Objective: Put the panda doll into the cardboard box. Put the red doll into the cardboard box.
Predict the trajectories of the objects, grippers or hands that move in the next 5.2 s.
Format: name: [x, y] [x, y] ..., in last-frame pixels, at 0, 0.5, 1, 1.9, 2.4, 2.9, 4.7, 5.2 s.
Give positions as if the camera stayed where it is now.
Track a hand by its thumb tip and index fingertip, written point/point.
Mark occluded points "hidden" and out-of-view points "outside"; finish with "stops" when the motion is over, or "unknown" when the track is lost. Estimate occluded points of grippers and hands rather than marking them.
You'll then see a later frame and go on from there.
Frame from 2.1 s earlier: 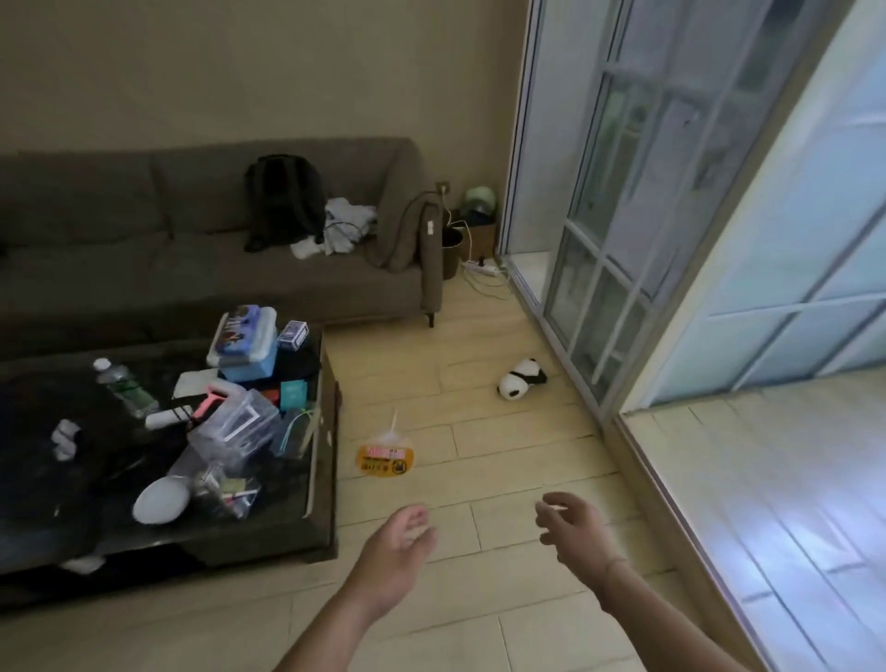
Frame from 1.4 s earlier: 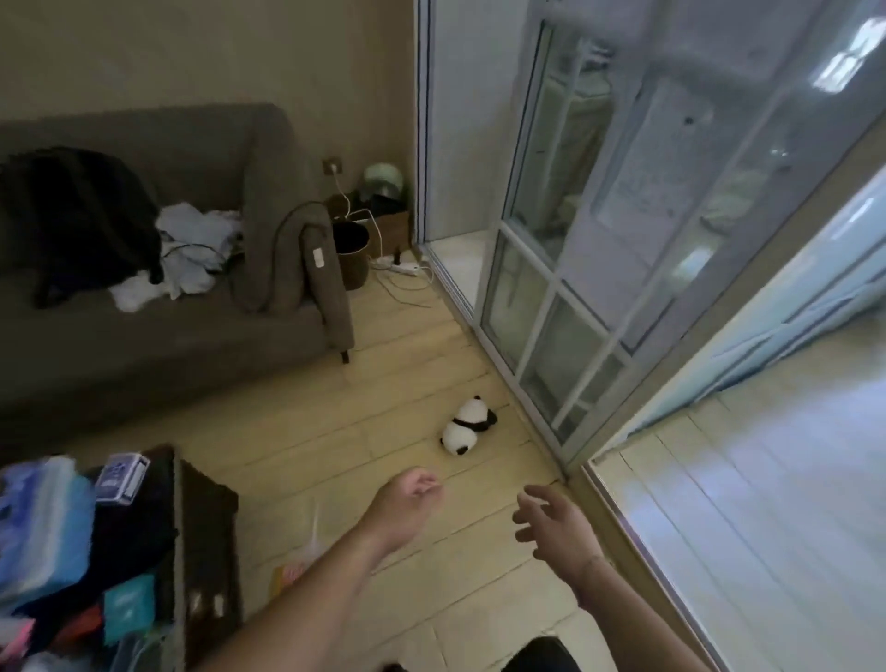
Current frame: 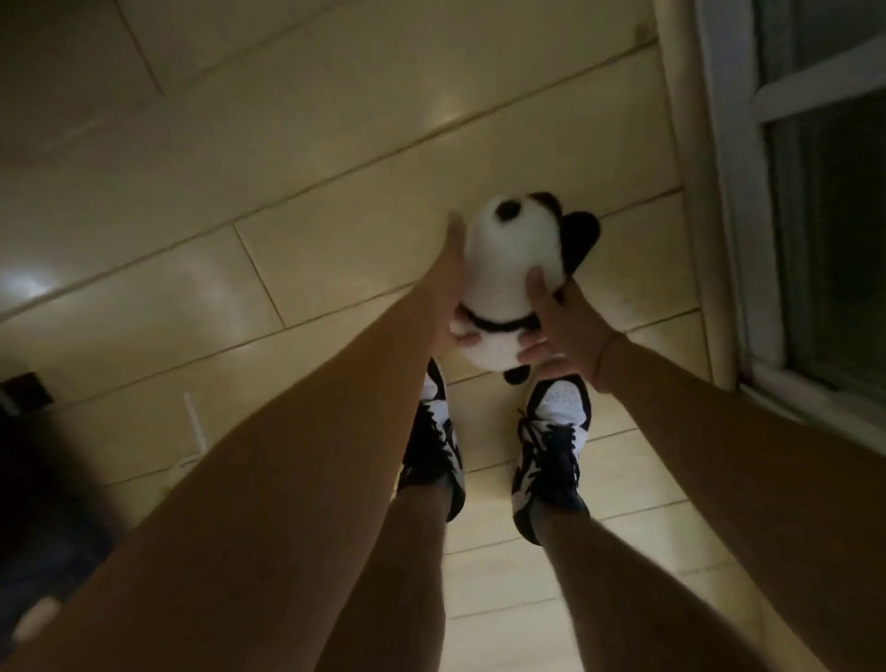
black and white panda doll: [515, 284] hidden hidden outside outside outside hidden hidden

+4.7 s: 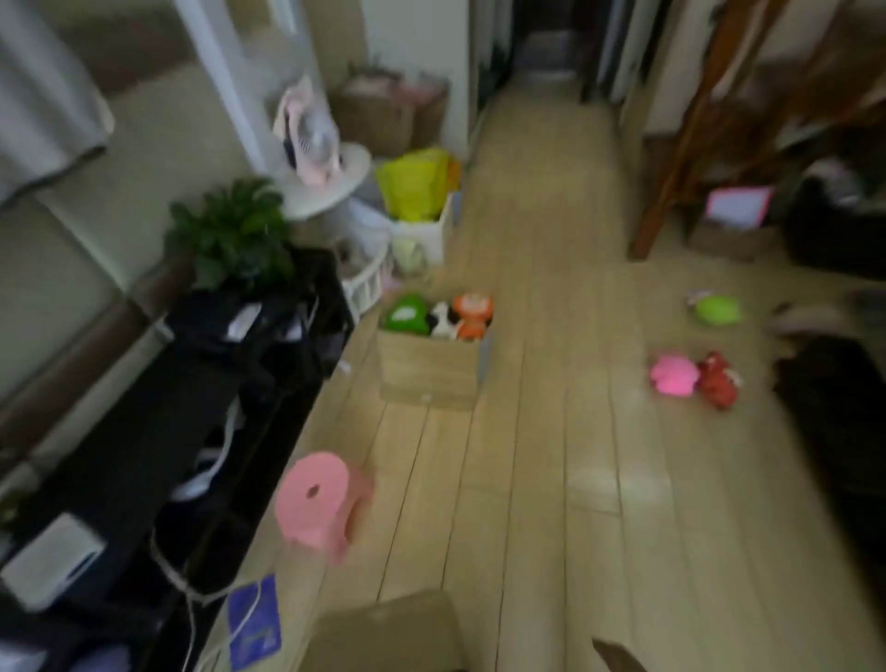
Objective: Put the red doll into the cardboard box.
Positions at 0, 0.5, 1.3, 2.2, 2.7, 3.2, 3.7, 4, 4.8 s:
red dragon doll: [717, 381] [717, 381] [717, 381] [720, 376] [709, 390] [782, 271] [873, 135] [878, 79] [840, 146]

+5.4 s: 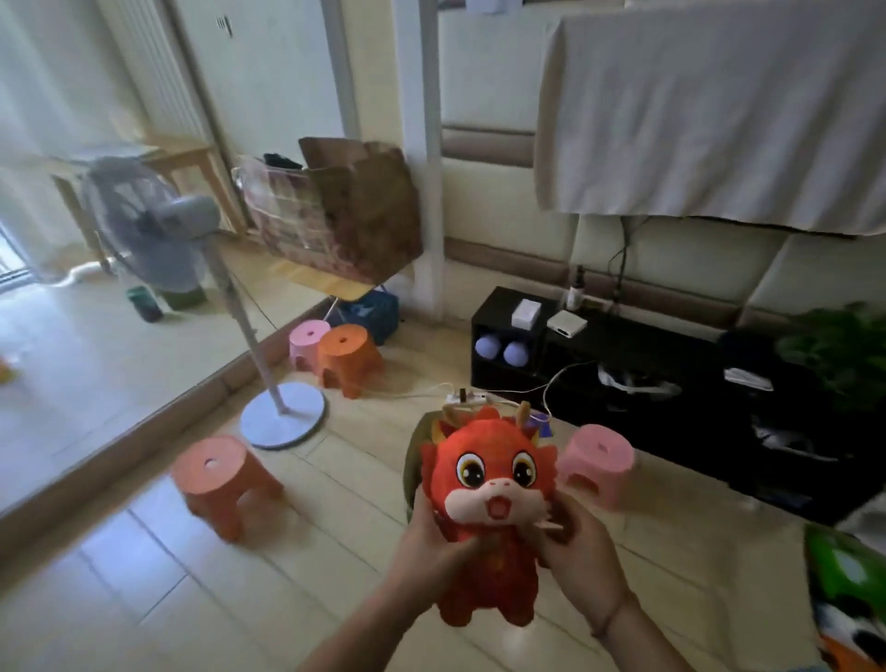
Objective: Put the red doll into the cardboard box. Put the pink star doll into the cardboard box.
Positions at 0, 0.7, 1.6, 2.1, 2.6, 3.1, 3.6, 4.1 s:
red dragon doll: [490, 515] [425, 386] [446, 434] [449, 436] [447, 447] stops
left hand: [501, 537]/[449, 464] [431, 378]/[426, 360] [437, 436]/[436, 416] [434, 446]/[441, 425] [443, 381]/[447, 372] [512, 439]/[547, 434] outside outside
right hand: [513, 521]/[521, 500] [435, 367]/[434, 332] [446, 426]/[461, 422] [451, 442]/[469, 426] [519, 408]/[538, 405] [511, 489]/[542, 531] outside outside

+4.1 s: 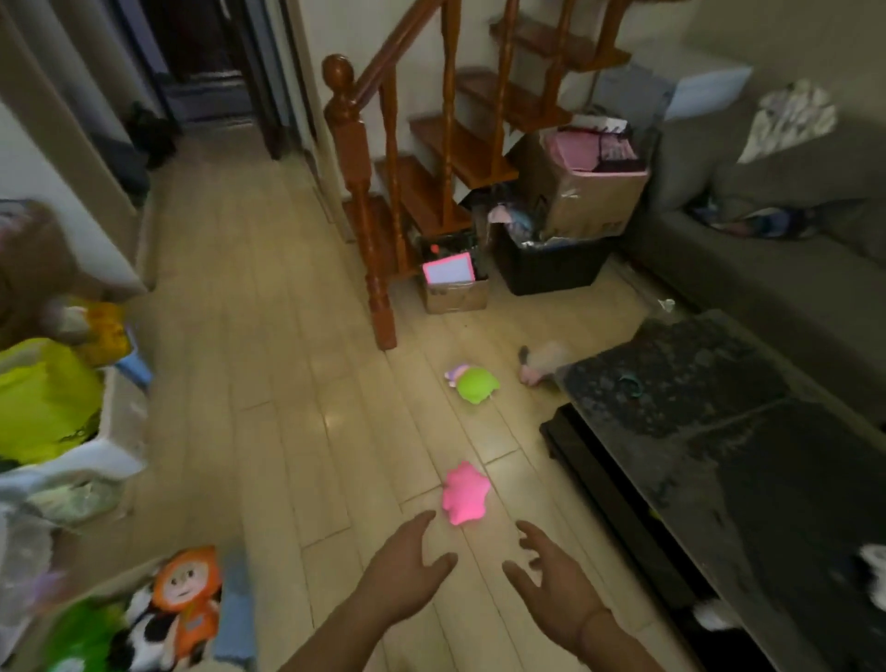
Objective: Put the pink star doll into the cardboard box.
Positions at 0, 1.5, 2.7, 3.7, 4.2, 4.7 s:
pink star doll: [465, 493] [483, 470] hidden outside outside outside
left hand: [454, 549]/[430, 504] [483, 447]/[479, 467] unknown
right hand: [498, 559]/[513, 523] [505, 469]/[497, 477] unknown

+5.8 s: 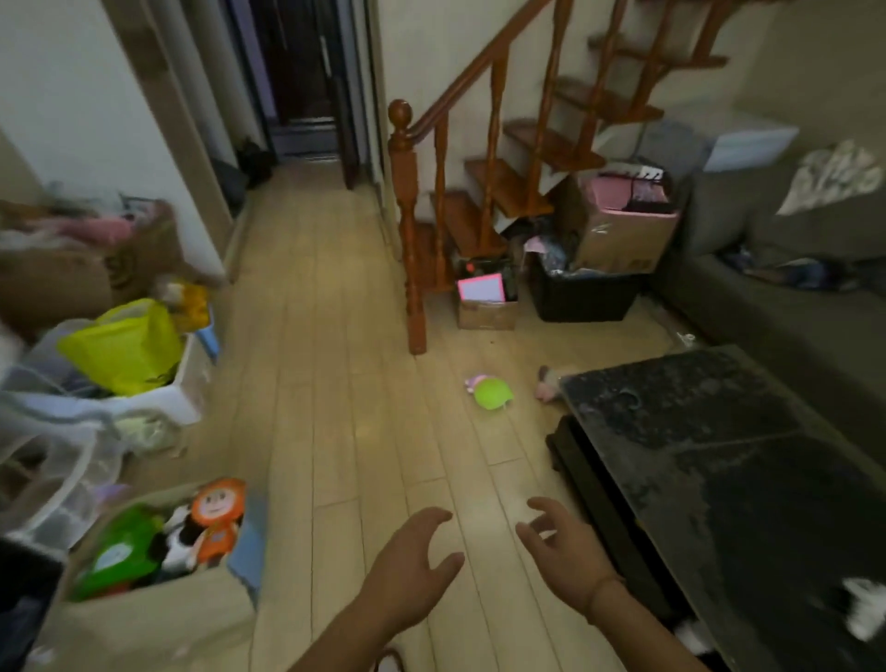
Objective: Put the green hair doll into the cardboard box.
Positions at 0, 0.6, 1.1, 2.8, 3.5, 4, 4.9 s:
green hair doll: [489, 392] [489, 392] [489, 392] [570, 215] [602, 255] [411, 524] outside
left hand: [463, 549]/[450, 508] [481, 311]/[483, 309] [502, 265]/[504, 268] [564, 207]/[563, 216] [586, 236]/[615, 259] [411, 452]/[451, 535] outside
right hand: [514, 525]/[523, 504] [516, 322]/[521, 326] [524, 284]/[529, 288] [592, 214]/[605, 213] [587, 231]/[608, 255] [382, 483]/[378, 535] outside

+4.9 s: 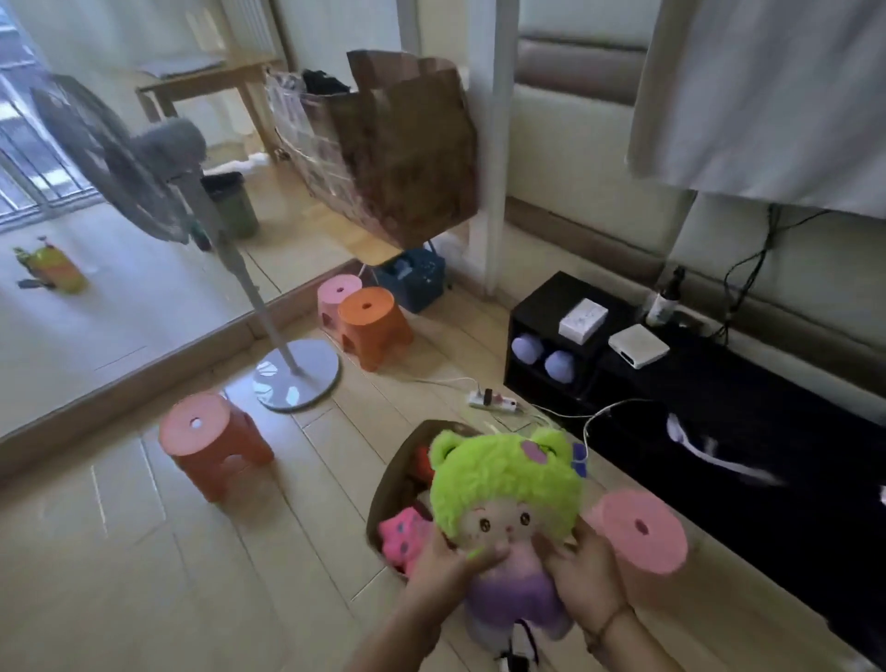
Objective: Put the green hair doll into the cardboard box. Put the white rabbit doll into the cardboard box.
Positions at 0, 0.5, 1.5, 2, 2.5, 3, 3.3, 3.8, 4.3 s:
green hair doll: [508, 533] [426, 435] [431, 489] [432, 501] [426, 490] [426, 490] hidden hidden hidden
left hand: [517, 554]/[486, 515] [422, 433]/[411, 437] [430, 510]/[431, 487] [420, 520]/[436, 499] [371, 433]/[371, 422] [191, 502]/[167, 483] unknown
right hand: [534, 545]/[537, 529] [436, 434]/[461, 436] [441, 503]/[462, 494] [440, 521]/[441, 498] [442, 396]/[448, 393] [246, 426]/[227, 429] outside unknown

